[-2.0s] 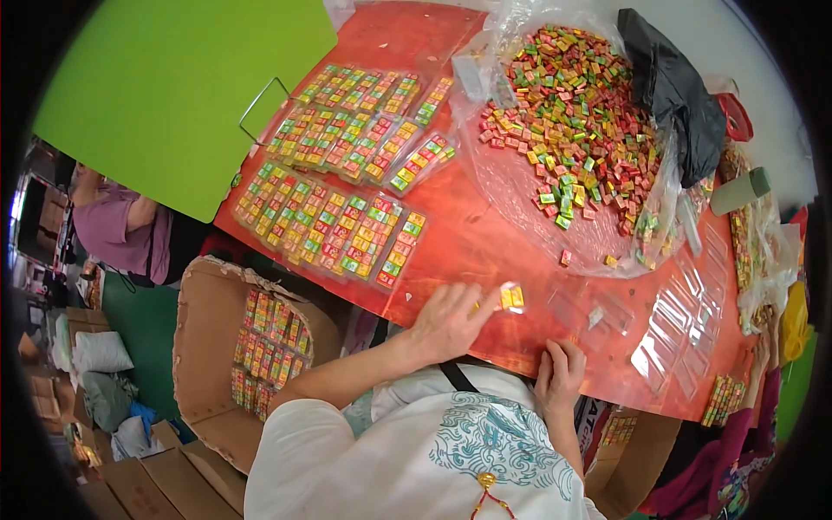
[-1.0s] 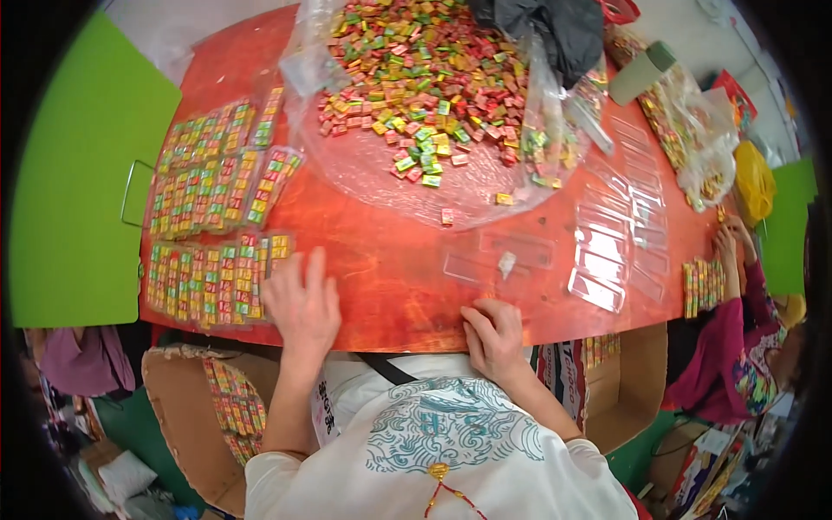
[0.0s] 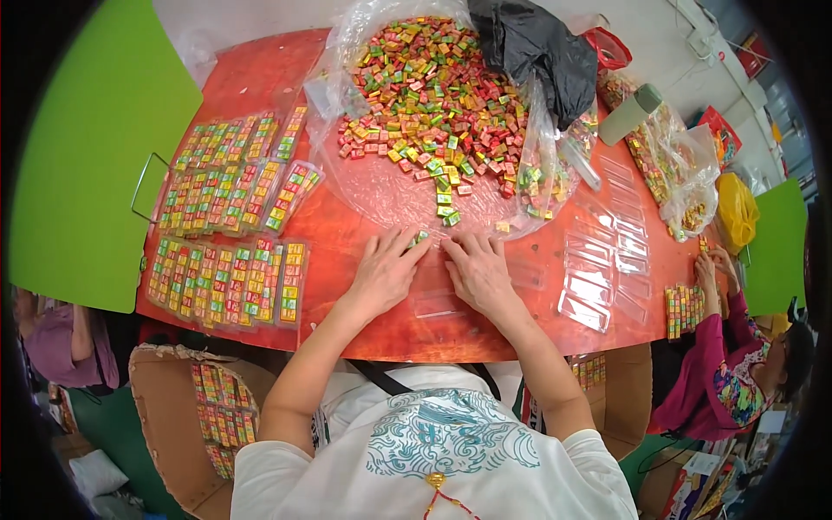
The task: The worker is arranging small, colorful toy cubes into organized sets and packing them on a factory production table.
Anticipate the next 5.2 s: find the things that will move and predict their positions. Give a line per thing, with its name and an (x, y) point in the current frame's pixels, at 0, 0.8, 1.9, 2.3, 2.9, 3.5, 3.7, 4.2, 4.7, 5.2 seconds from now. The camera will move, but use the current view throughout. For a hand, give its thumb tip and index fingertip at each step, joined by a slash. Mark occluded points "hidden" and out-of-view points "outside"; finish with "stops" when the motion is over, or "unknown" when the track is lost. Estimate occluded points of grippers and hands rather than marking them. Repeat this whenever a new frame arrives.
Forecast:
green toy cube: hidden hidden (424, 236) (422, 238) (418, 271) stops
left hand: (411, 268)/(429, 236) (388, 270)/(391, 251) (398, 278)/(390, 264) (400, 287)/(396, 260) (402, 289)/(401, 261) (410, 202)/(407, 180) (411, 177)/(408, 157) (411, 183)/(414, 171) (389, 197)/(389, 186) (366, 288)/(353, 278)
right hand: (451, 263)/(448, 243) (417, 263)/(417, 244) (417, 280)/(421, 263) (423, 249)/(424, 230) (432, 263)/(428, 239) (449, 193)/(450, 185) (473, 205)/(477, 198) (465, 193)/(474, 188) (433, 262)/(441, 265) (433, 263)/(442, 264)

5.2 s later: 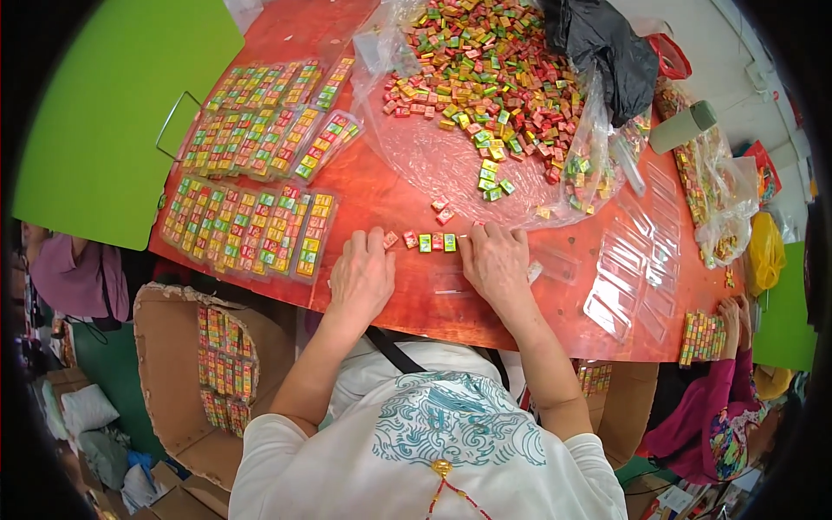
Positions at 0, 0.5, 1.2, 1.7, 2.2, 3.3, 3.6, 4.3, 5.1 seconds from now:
clear plastic cube tray: (458, 282) (458, 282) (458, 282) (458, 282) (458, 282) (480, 283) (484, 280) (485, 280) (490, 277)
green toy cube: (425, 243) (425, 243) (425, 243) (423, 242) (456, 266) hidden hidden hidden hidden
red toy cube: (438, 242) (437, 242) (437, 242) (435, 242) (467, 265) (467, 282) hidden hidden hidden
green toy cube: (450, 242) (449, 242) (448, 242) (445, 240) (479, 266) (479, 280) (479, 275) (478, 276) hidden
left hand: (391, 253)/(379, 240) (376, 272)/(372, 252) (398, 264)/(400, 223) (410, 253)/(409, 232) (438, 274)/(441, 259) (449, 314)/(457, 262) unknown
right hand: (465, 237)/(474, 240) (389, 245)/(397, 231) (465, 257)/(462, 230) (452, 250)/(450, 232) (486, 277)/(483, 254) (496, 287)/(490, 268) (478, 297)/(470, 273) (477, 300)/(468, 277) (493, 319)/(492, 299)

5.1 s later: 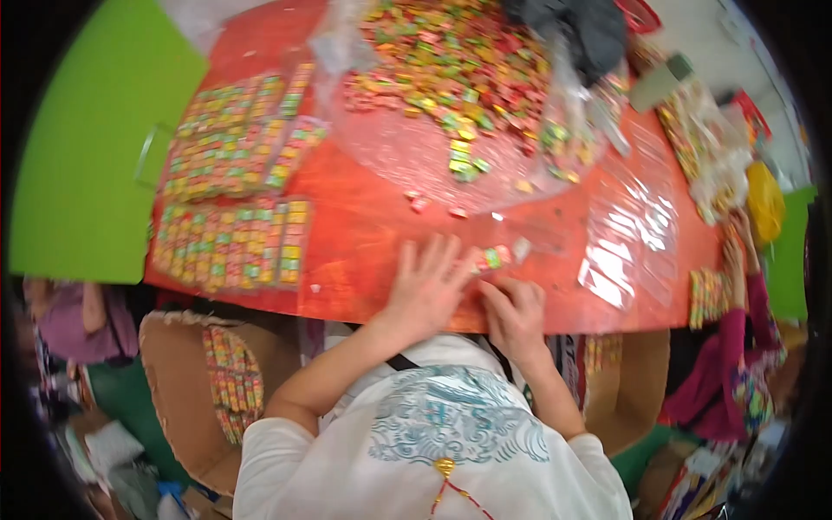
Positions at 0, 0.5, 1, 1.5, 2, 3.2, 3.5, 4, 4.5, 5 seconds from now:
clear plastic cube tray: (478, 261) (361, 241) (302, 231) (297, 239) stops
left hand: (458, 292)/(469, 250) (371, 258)/(367, 220) (321, 254)/(302, 218) (373, 245)/(362, 198) (460, 174)/(475, 149) (407, 253)/(393, 244) (417, 254)/(399, 235) (426, 249)/(417, 221) (422, 245)/(413, 221) (422, 245)/(407, 219)
right hand: (490, 304)/(485, 284) (507, 298)/(503, 286) (505, 300)/(502, 288) (495, 270)/(492, 248) (476, 184)/(484, 165) (442, 231)/(434, 211) (449, 239)/(442, 218) (442, 229)/(445, 217) (431, 172)/(434, 163) (436, 239)/(442, 222)

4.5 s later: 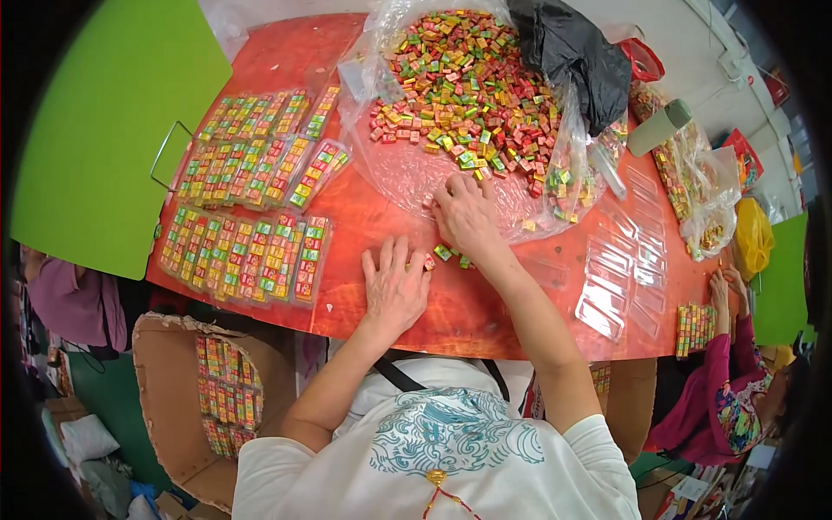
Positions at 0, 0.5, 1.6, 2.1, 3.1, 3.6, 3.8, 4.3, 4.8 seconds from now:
left hand: (425, 274)/(419, 251) (426, 275)/(413, 249) (440, 268)/(434, 241) (437, 267)/(433, 242) (426, 262)/(419, 242) (415, 271)/(408, 250) stops
right hand: (438, 205)/(441, 197) (441, 269)/(447, 253) (465, 257)/(473, 241) (455, 254)/(456, 237) (479, 208)/(486, 201) (434, 258)/(439, 242) (443, 260)/(441, 241) (446, 268)/(442, 249) (439, 262)/(442, 254)

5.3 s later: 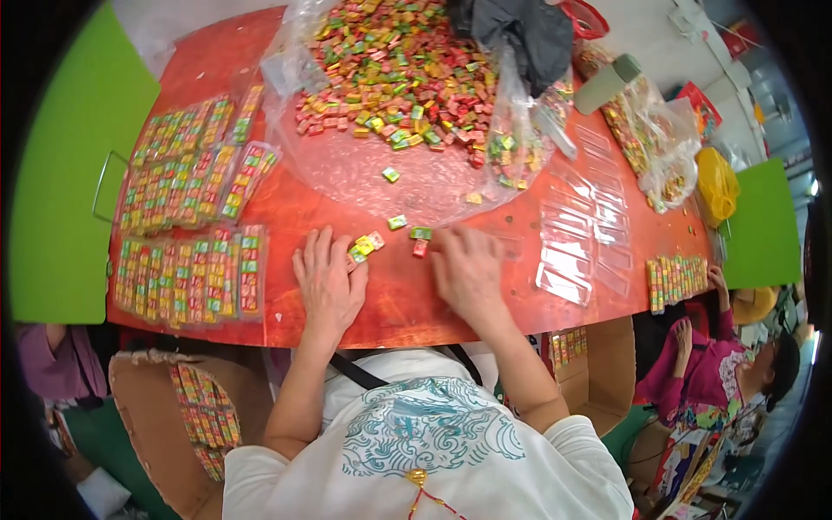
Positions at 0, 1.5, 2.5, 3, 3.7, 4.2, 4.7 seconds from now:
clear plastic cube tray: (494, 244) (408, 309) (419, 306) (410, 308) (398, 297) (224, 209) (234, 134)
left hand: (358, 264)/(347, 239) (383, 303)/(387, 282) (409, 336)/(409, 283) (349, 296)/(354, 253) (396, 316)/(405, 284) (244, 221)/(233, 191) (248, 141)/(244, 126)
right hand: (437, 254)/(440, 230) (427, 295)/(419, 276) (446, 312)/(441, 291) (452, 312)/(446, 299) (466, 307)/(462, 299) (465, 304)/(460, 296) (459, 307)/(457, 297)

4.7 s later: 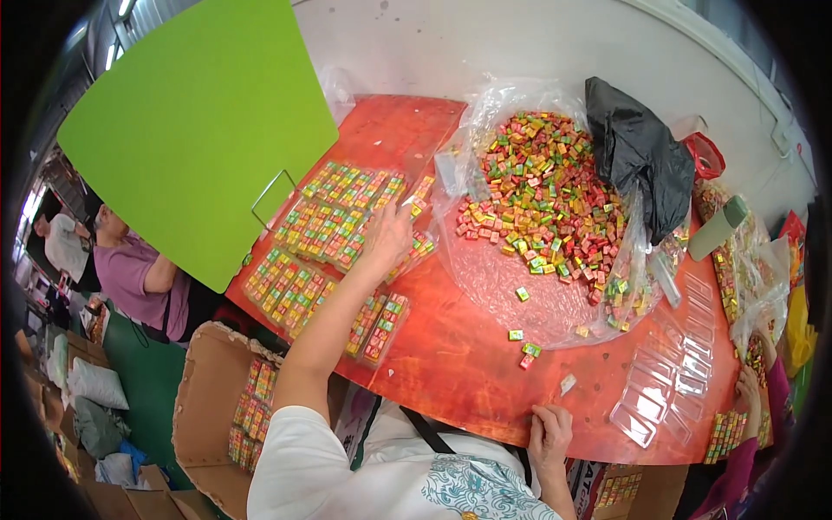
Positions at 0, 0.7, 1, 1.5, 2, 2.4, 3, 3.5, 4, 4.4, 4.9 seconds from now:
clear plastic cube tray: (399, 216) (413, 195) (413, 193) (396, 192) (410, 199) stops
left hand: (407, 224)/(407, 210) (422, 199)/(414, 183) (427, 200)/(424, 175) (418, 201)/(416, 172) (524, 267)/(537, 235) (532, 290)/(543, 274) (499, 320)/(508, 305) (460, 351)/(472, 335) (455, 359)/(460, 336) (460, 361)/(461, 340) (452, 358)/(447, 339)
right hand: (535, 418)/(536, 409) (533, 417)/(534, 408) (533, 419)/(535, 410) (528, 415)/(532, 405) (543, 347)/(550, 327) (544, 290)/(552, 268) (531, 357)/(538, 338) (528, 381)/(532, 370) (525, 380)/(534, 361) (491, 349)/(499, 342) (477, 371)/(480, 358)

